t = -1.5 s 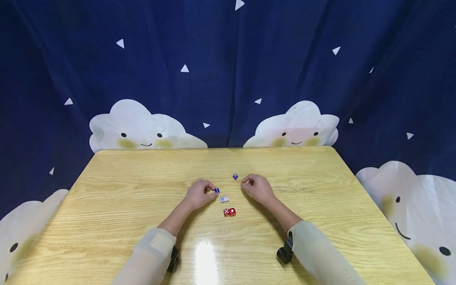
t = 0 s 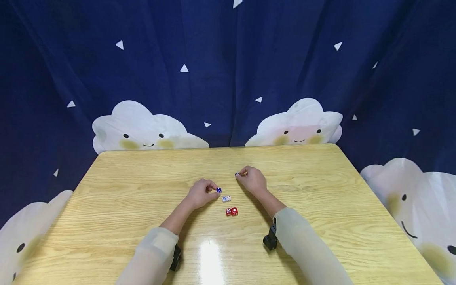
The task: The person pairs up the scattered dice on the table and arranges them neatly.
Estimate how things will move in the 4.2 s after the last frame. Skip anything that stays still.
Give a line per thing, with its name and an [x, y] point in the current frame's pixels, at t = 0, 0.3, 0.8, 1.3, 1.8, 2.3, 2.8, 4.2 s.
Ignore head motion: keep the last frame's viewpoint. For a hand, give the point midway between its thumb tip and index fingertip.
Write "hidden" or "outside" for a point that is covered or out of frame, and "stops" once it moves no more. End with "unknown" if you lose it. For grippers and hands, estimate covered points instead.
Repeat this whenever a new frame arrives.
blue die: [237, 175] [236, 175] [235, 176] [234, 179] [230, 182] [227, 186] [224, 188] [223, 189]
right hand: [240, 175] [239, 176] [238, 177] [235, 180] [232, 183] [229, 185] [226, 188] [226, 189]

